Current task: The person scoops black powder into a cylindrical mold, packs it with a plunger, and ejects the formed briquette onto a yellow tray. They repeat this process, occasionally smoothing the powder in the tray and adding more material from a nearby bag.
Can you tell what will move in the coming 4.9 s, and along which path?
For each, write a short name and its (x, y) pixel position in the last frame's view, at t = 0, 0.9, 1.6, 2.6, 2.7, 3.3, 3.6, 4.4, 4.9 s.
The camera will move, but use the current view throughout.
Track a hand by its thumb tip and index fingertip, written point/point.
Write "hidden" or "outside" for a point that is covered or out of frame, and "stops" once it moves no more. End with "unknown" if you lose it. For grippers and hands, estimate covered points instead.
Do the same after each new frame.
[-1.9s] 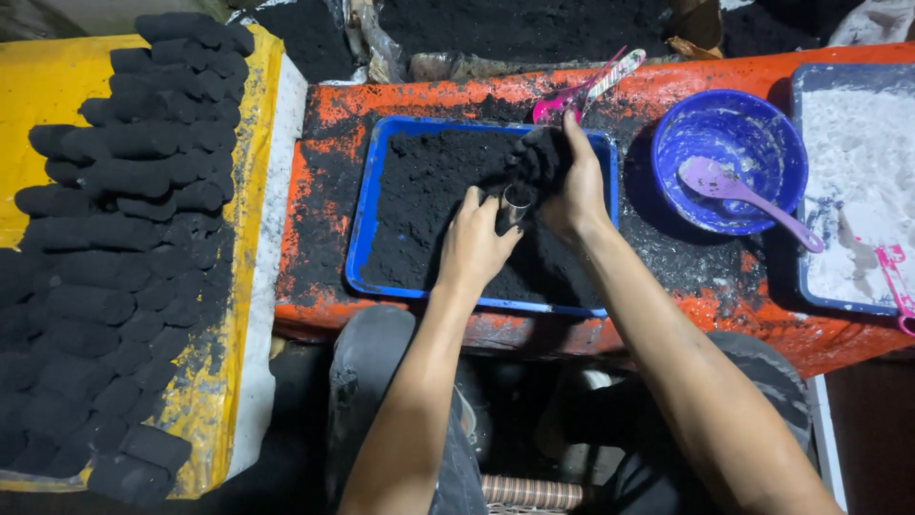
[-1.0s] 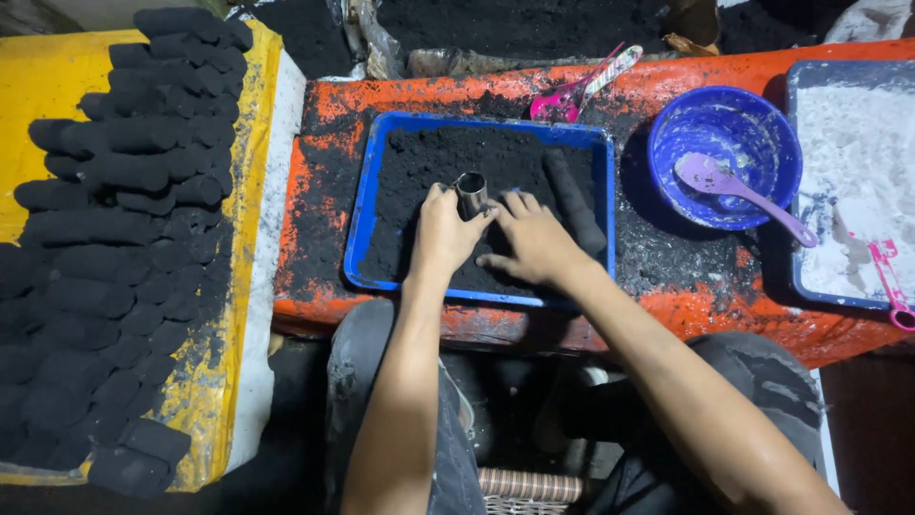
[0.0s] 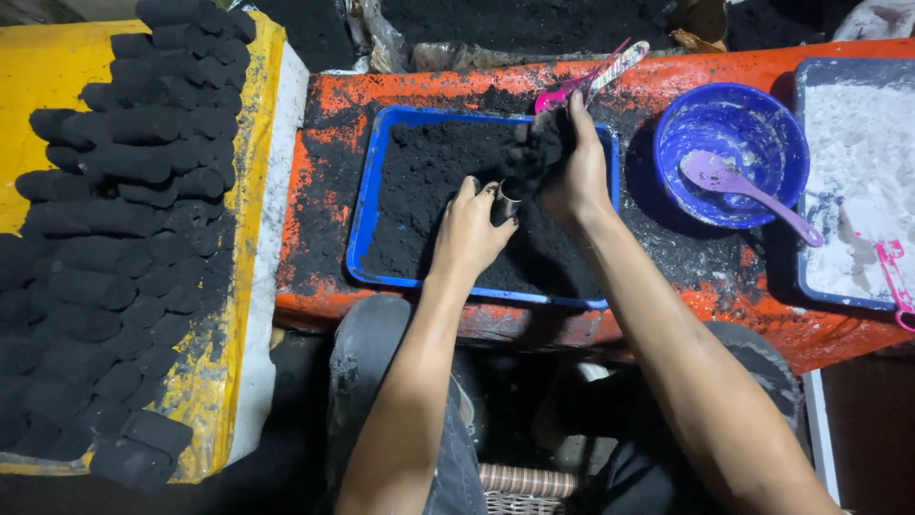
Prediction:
metal cylindrical mold: (506, 203) (479, 189) (480, 192) (488, 203) (488, 198) stops
left hand: (515, 220)/(501, 204) (500, 204)/(479, 204) (503, 207)/(480, 206) (493, 214)/(483, 198) (496, 217)/(478, 198) (493, 218)/(479, 199) (490, 219)/(478, 209) (500, 216)/(480, 215) (502, 218)/(480, 215)
right hand: (575, 90)/(543, 129) (478, 280)/(493, 236) (531, 185)/(523, 192) (505, 110)/(479, 138) (495, 124)/(488, 138) (484, 211)/(487, 190) (494, 216)/(485, 189) (535, 283)/(560, 277) (482, 273)/(496, 270)

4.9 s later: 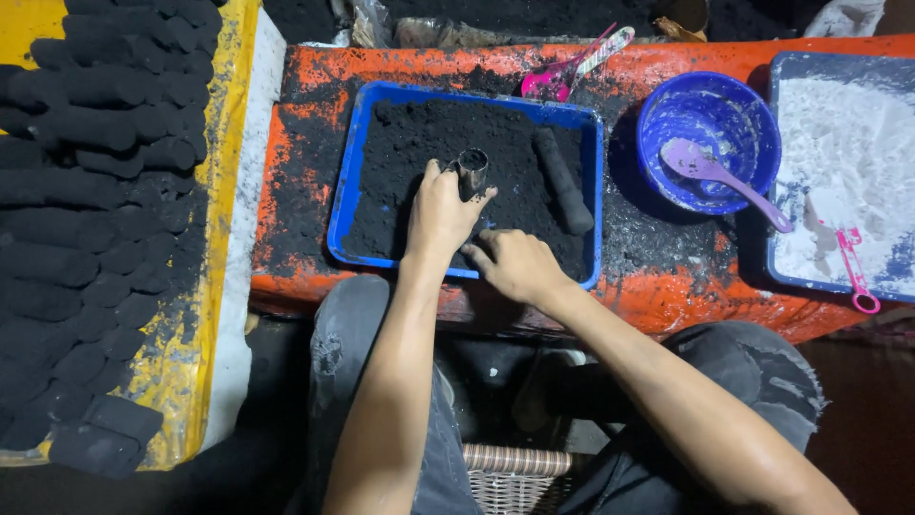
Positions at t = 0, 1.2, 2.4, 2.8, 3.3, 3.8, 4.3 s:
left hand: (490, 195)/(467, 193) (490, 198)/(465, 176) (487, 199)/(469, 187) (482, 203)/(468, 186) (475, 196)/(449, 163) (475, 205)/(456, 167) (470, 197)/(457, 169)
right hand: (469, 251)/(482, 248) (475, 168)/(483, 171) (496, 158)/(486, 151) (477, 168)/(477, 172) (439, 160)/(463, 177) (461, 159)/(475, 177) (466, 159)/(476, 158)

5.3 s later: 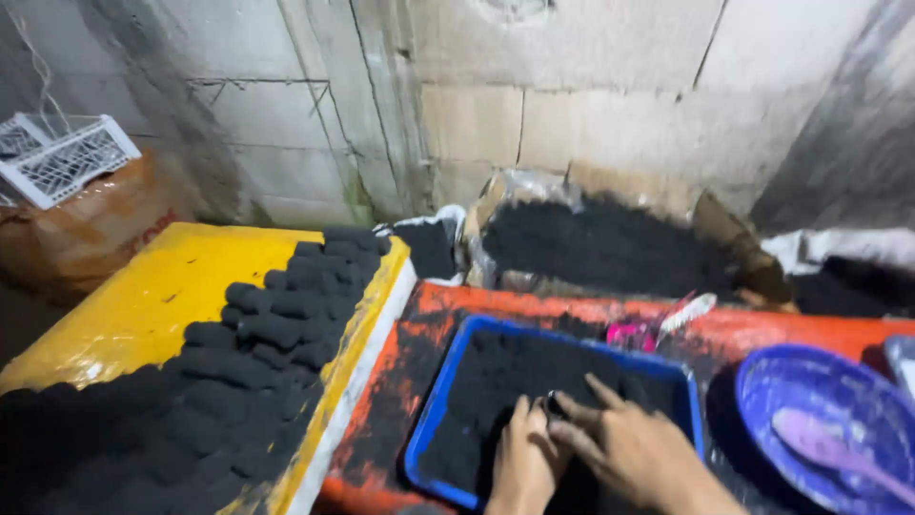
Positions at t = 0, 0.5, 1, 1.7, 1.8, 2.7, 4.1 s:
metal cylindrical mold: (555, 413) (560, 411) (567, 420) (572, 422) (570, 422) (574, 425) (578, 440)
black plunger rod: (640, 412) (640, 412) (640, 412) (640, 412) (640, 412) (640, 412) (589, 418)
left hand: (575, 425)/(556, 416) (569, 430)/(550, 412) (572, 433)/(544, 410) (571, 447)/(558, 413) (572, 443)/(560, 415) (586, 446)/(565, 421) (592, 456)/(568, 426)
right hand: (556, 434)/(554, 403) (552, 426)/(550, 409) (550, 422)/(553, 425) (600, 403)/(598, 390) (582, 421)/(582, 404) (627, 401)/(628, 379) (585, 399)/(629, 409)

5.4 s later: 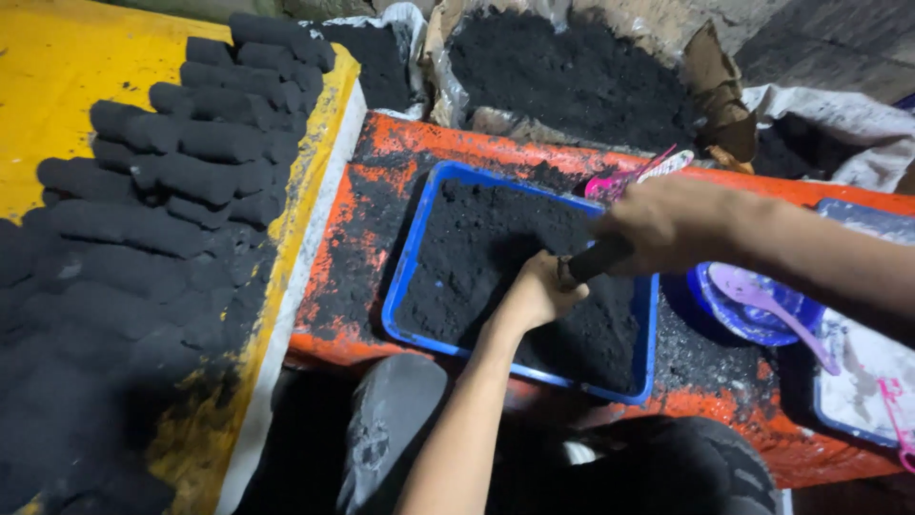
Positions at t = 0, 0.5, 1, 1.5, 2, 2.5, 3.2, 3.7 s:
metal cylindrical mold: (566, 273) (576, 277) (604, 309) (599, 327) (554, 317) (555, 321) (573, 329) (590, 348)
black plunger rod: (602, 257) (613, 268) (676, 325) (647, 427) (600, 427) (601, 432) (607, 425) (630, 440)
left hand: (577, 289)/(560, 293) (594, 293)/(578, 288) (592, 338)/(580, 264) (577, 291)/(575, 279) (543, 268)/(570, 276) (547, 275)/(579, 286) (601, 303)/(583, 309) (620, 327)/(614, 326)
right hand: (614, 267)/(621, 253) (599, 271)/(639, 266) (647, 326)/(685, 306) (629, 440)/(625, 428) (573, 445)/(578, 435) (576, 448)/(575, 428) (580, 439)/(596, 425) (598, 420)/(619, 409)

